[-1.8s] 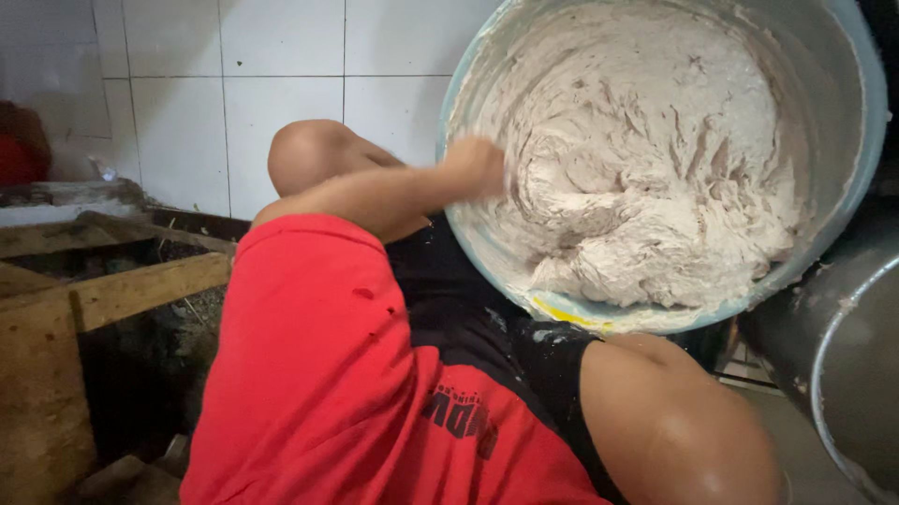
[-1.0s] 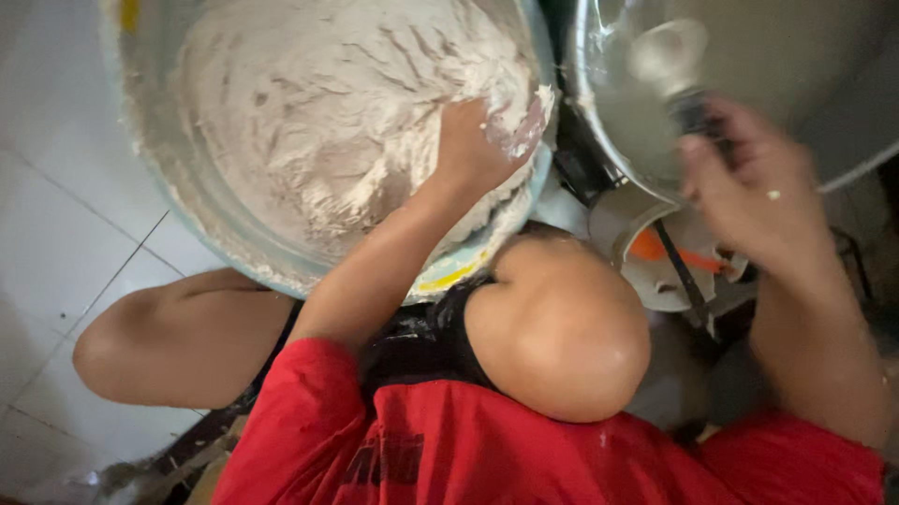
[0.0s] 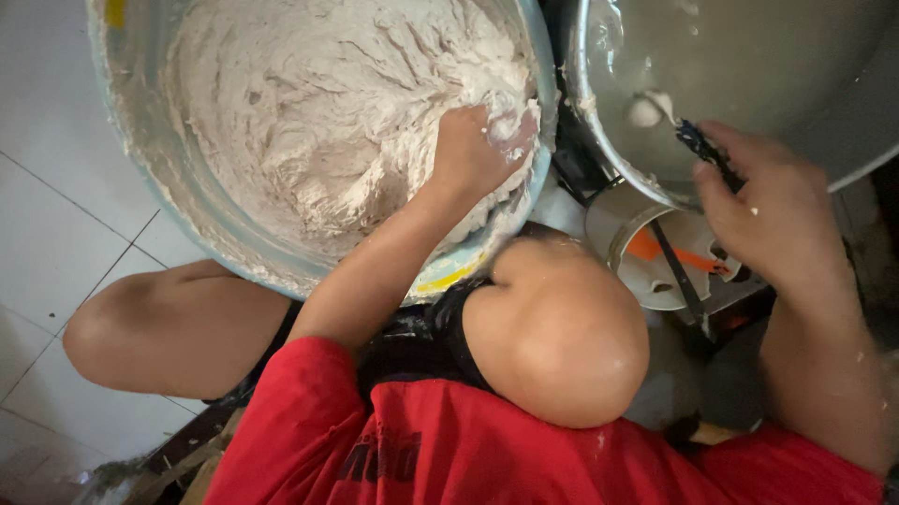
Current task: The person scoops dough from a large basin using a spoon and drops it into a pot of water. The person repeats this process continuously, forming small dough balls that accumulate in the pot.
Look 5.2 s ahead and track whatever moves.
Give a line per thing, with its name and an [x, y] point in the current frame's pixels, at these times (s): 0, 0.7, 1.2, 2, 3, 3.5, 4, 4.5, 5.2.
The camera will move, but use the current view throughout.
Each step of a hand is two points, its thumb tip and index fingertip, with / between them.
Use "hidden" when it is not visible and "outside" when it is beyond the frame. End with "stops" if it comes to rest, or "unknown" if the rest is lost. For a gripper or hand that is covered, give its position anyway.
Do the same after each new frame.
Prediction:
white scoop spoon with black handle: [691, 137] [605, 171] [614, 162] hidden hidden hidden [602, 160] [669, 129] [583, 191]
left hand: [530, 132]/[507, 130] [529, 139]/[493, 136] [541, 133]/[523, 128] [453, 221]/[435, 203] [492, 122]/[481, 137] [498, 116]/[488, 129] [555, 142]/[541, 126] [542, 132]/[501, 139] [545, 167]/[535, 140]
right hand: [704, 166]/[709, 123] [622, 206]/[613, 157] [633, 198]/[628, 151] [608, 148]/[601, 95] [598, 149]/[599, 100] [621, 154]/[630, 105] [618, 195]/[618, 137] [675, 171]/[671, 117] [595, 221]/[583, 176]

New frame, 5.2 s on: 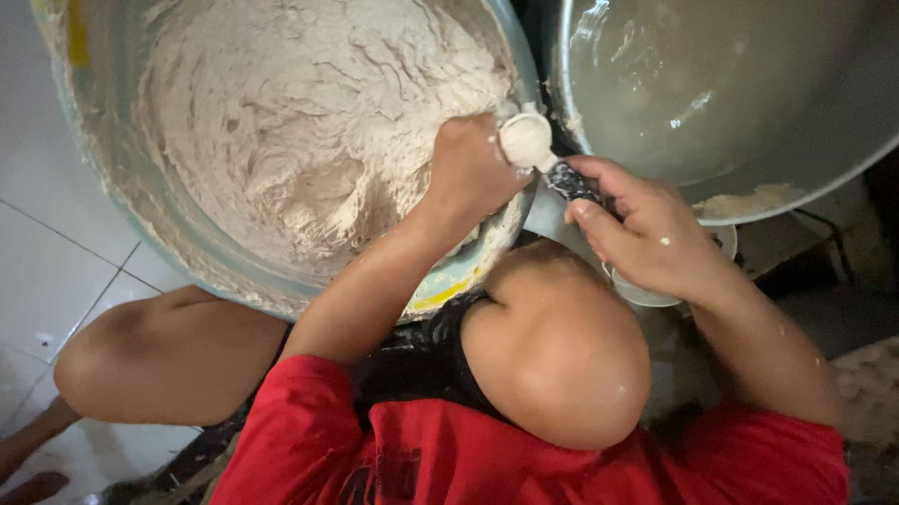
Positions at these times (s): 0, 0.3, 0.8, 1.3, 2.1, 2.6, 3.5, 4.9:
white scoop spoon with black handle: [565, 178] [617, 132] [723, 69] [571, 172] [579, 176] [672, 115] [658, 113] [624, 139]
left hand: [529, 157]/[517, 130] [512, 110]/[450, 95] [531, 125]/[515, 122] [532, 141]/[516, 132] [548, 160]/[531, 138] [527, 135]/[497, 139] [509, 199]/[466, 193] [541, 138]/[499, 133]
right hand: [578, 208]/[565, 163] [629, 162]/[616, 118] [707, 108]/[719, 74] [591, 203]/[578, 163] [600, 204]/[595, 157] [676, 147]/[689, 104] [666, 138]/[648, 107] [642, 168]/[628, 138]

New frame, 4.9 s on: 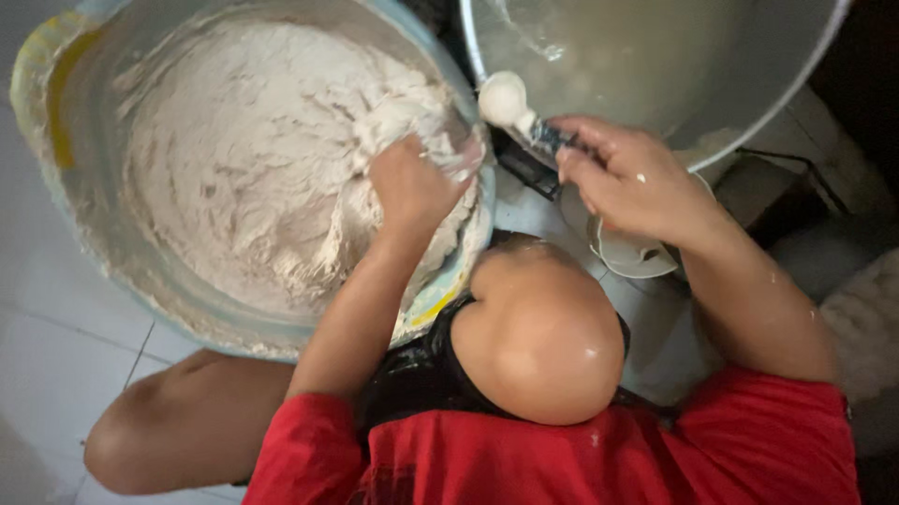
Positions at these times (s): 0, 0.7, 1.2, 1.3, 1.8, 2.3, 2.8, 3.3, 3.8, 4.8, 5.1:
white scoop spoon with black handle: [546, 136] [515, 180] [636, 113] [633, 101] [497, 163] [601, 44] [516, 143] [505, 162] [594, 54] [568, 85] [489, 178]
left hand: [478, 150]/[439, 154] [487, 165]/[470, 151] [477, 149]/[451, 157] [472, 143]/[457, 144] [461, 150]/[444, 135] [446, 123]/[410, 126] [457, 142]/[443, 138] [456, 148]/[437, 141] [463, 140]/[448, 134] [460, 148]/[449, 151] [471, 164]/[451, 155]
right hand: [568, 159]/[552, 133] [529, 202]/[521, 161] [641, 140]/[650, 96] [632, 132]/[636, 95] [520, 199]/[499, 162] [598, 77]/[605, 29] [541, 157]/[524, 144] [533, 176]/[510, 152] [599, 91]/[592, 57] [580, 124]/[570, 72] [513, 207]/[498, 157]

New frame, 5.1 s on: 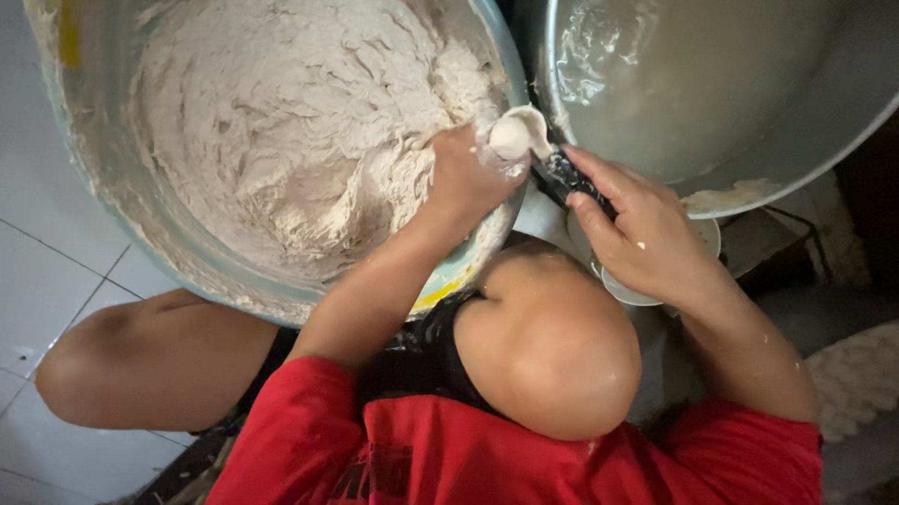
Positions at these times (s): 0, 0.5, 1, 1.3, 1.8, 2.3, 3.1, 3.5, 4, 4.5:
white scoop spoon with black handle: [558, 168] [630, 86] [558, 187] [573, 176] [738, 77] [598, 149] [709, 116] [575, 177] [698, 123] [584, 181]
left hand: [530, 151]/[512, 137] [525, 153]/[487, 162] [529, 171]/[513, 155] [507, 136]/[481, 125] [515, 121]/[490, 104] [535, 133]/[515, 133] [529, 126]/[514, 129] [546, 161]/[528, 147] [531, 133]/[504, 144] [552, 163]/[535, 150]
right hand: [576, 202]/[572, 148] [636, 120]/[642, 63] [575, 218]/[568, 169] [593, 201]/[578, 163] [736, 107]/[757, 58] [623, 171]/[613, 144] [690, 150]/[696, 115] [588, 198]/[581, 155] [688, 152]/[700, 116] [596, 204]/[590, 160]

